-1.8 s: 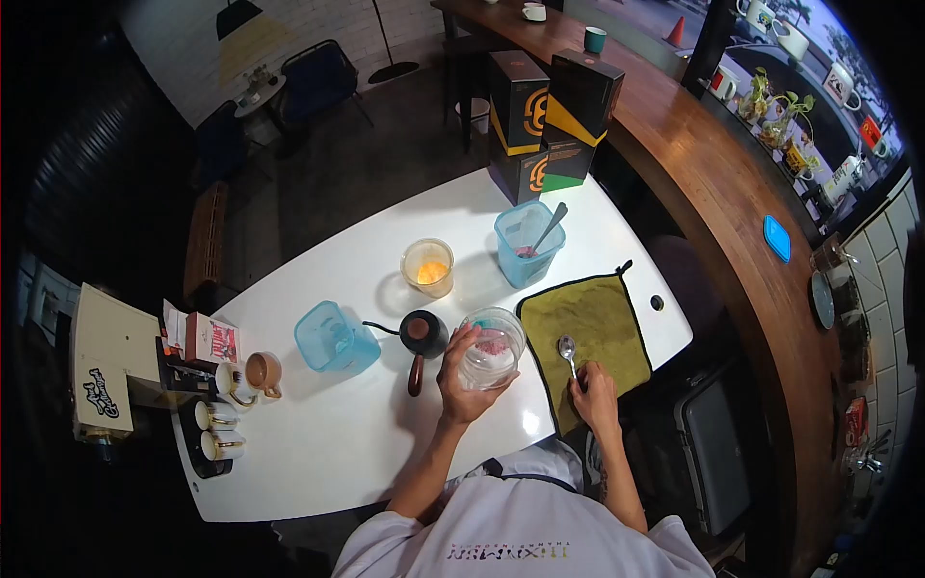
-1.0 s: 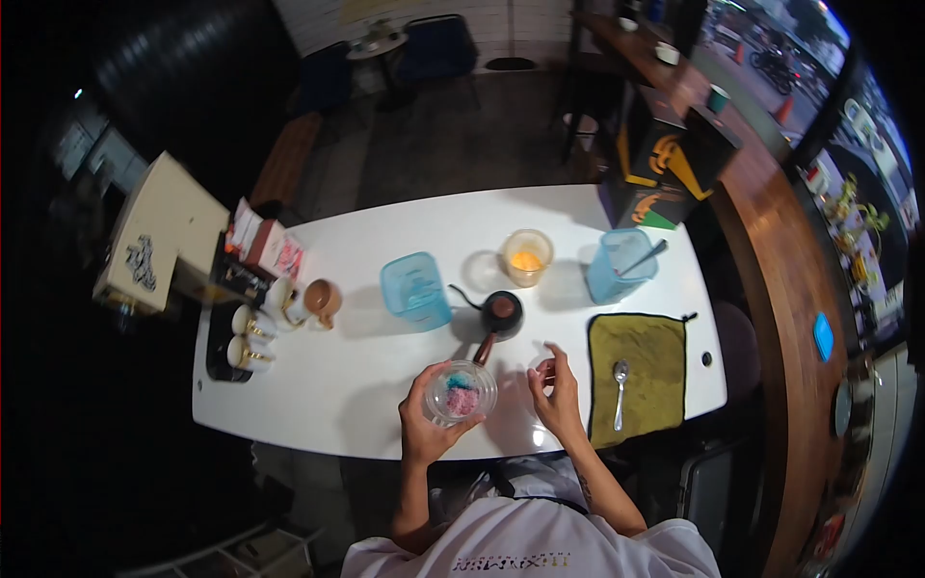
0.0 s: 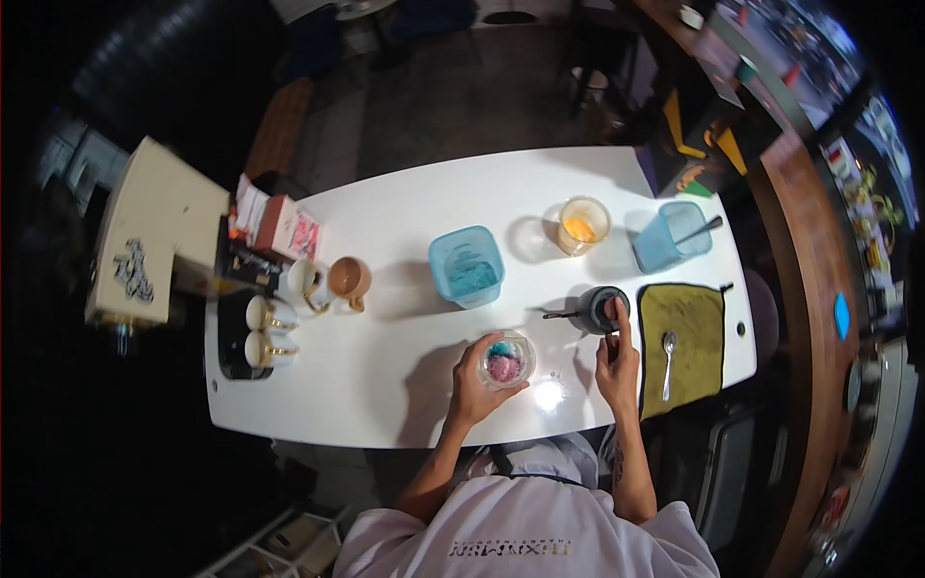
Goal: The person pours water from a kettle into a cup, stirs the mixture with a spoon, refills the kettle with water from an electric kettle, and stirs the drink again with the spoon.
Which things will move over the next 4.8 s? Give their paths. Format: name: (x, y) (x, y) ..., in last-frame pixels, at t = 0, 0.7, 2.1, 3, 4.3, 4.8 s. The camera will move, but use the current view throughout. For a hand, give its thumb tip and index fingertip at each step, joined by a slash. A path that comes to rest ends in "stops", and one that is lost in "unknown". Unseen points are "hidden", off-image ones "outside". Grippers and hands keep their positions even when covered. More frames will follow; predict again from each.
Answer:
clear ribbed glass cup: (506, 360) (526, 354) stops
black gooseneck kettle: (603, 309) (617, 334) (618, 325) (617, 330) stops
left hand: (524, 381)/(499, 335) (536, 381)/(529, 329) stops
right hand: (607, 345)/(622, 300) (615, 388)/(614, 337) (620, 381)/(612, 332) (620, 377)/(622, 331) stops

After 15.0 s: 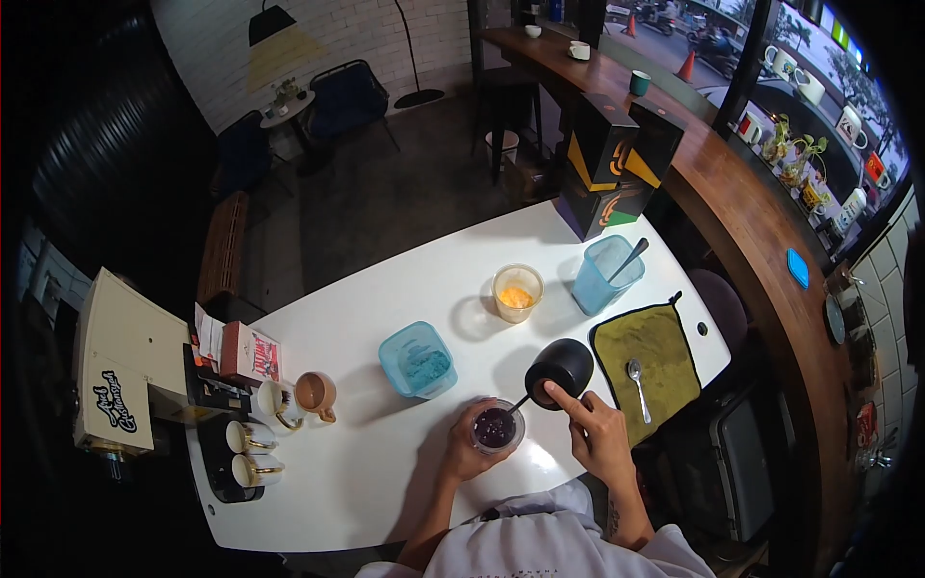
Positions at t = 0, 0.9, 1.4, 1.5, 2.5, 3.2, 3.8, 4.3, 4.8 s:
black gooseneck kettle: (559, 373) (560, 379) (557, 383) (552, 388) (547, 388) (555, 383) (543, 391) stops
right hand: (576, 426)/(549, 383) (573, 430)/(545, 389) (573, 431)/(544, 392) (570, 435)/(539, 397) (564, 436)/(532, 401) (569, 436)/(536, 402) (562, 442)/(524, 413) stops

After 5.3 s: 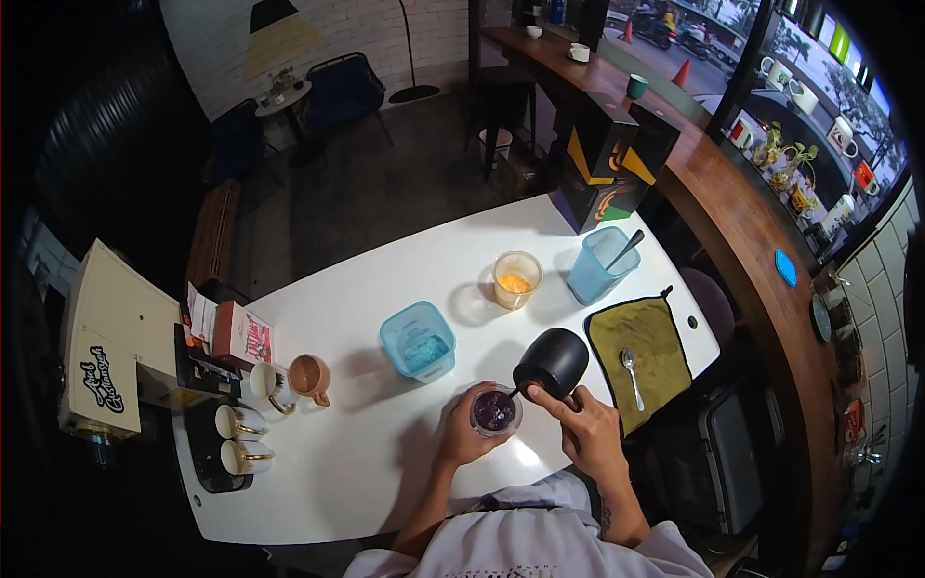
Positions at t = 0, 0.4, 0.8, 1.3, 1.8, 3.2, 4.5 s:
clear ribbed glass cup: (496, 412) (495, 412) (496, 411) (496, 411) (497, 410) (461, 413) (402, 426)
black gooseneck kettle: (552, 364) (543, 369) (541, 370) (550, 363) (547, 363) (586, 363) (566, 340)
left hand: (514, 432)/(494, 386) (514, 431)/(493, 387) (513, 431)/(493, 386) (513, 430)/(492, 386) (513, 430)/(492, 385) (483, 432)/(458, 387) (426, 438)/(387, 402)
right hand: (565, 419)/(527, 388) (560, 424)/(519, 394) (559, 424)/(518, 396) (563, 420)/(521, 392) (563, 419)/(521, 392) (589, 393)/(606, 346) (580, 369)/(589, 321)

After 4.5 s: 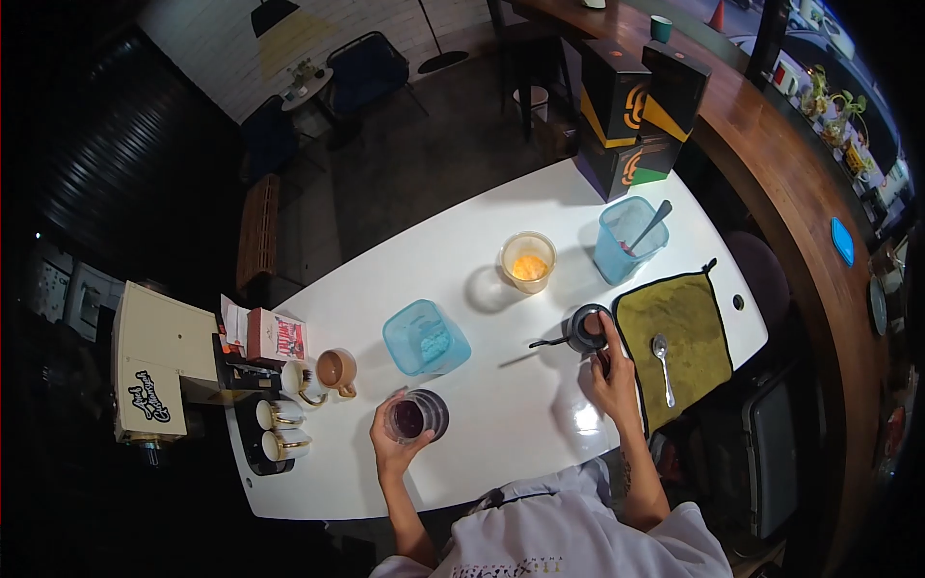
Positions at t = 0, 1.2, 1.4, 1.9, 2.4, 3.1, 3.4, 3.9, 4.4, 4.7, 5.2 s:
black gooseneck kettle: (587, 328) (581, 307) stops
shiny silver spoon: (663, 367) (663, 367) (664, 366) (661, 368) (663, 376) (505, 432) (399, 423) stops
left hand: (434, 432)/(400, 395) (413, 435)/(367, 398) (395, 432)/(360, 407) (389, 431)/(372, 414) (395, 428)/(370, 406) (412, 435)/(367, 399) (404, 445)/(357, 410) (395, 449)/(355, 418) (383, 444)/(358, 421) (380, 459)/(376, 450) (590, 465)/(600, 456)
right hand: (597, 364)/(607, 311) (672, 382)/(682, 375) (664, 386)/(674, 384) (662, 390)/(670, 383) (666, 391)/(678, 380) (512, 445)/(513, 431) (408, 441)/(409, 430) (407, 436)/(416, 446) (417, 434)/(425, 447) (528, 423)/(526, 429) (642, 411)/(666, 386)

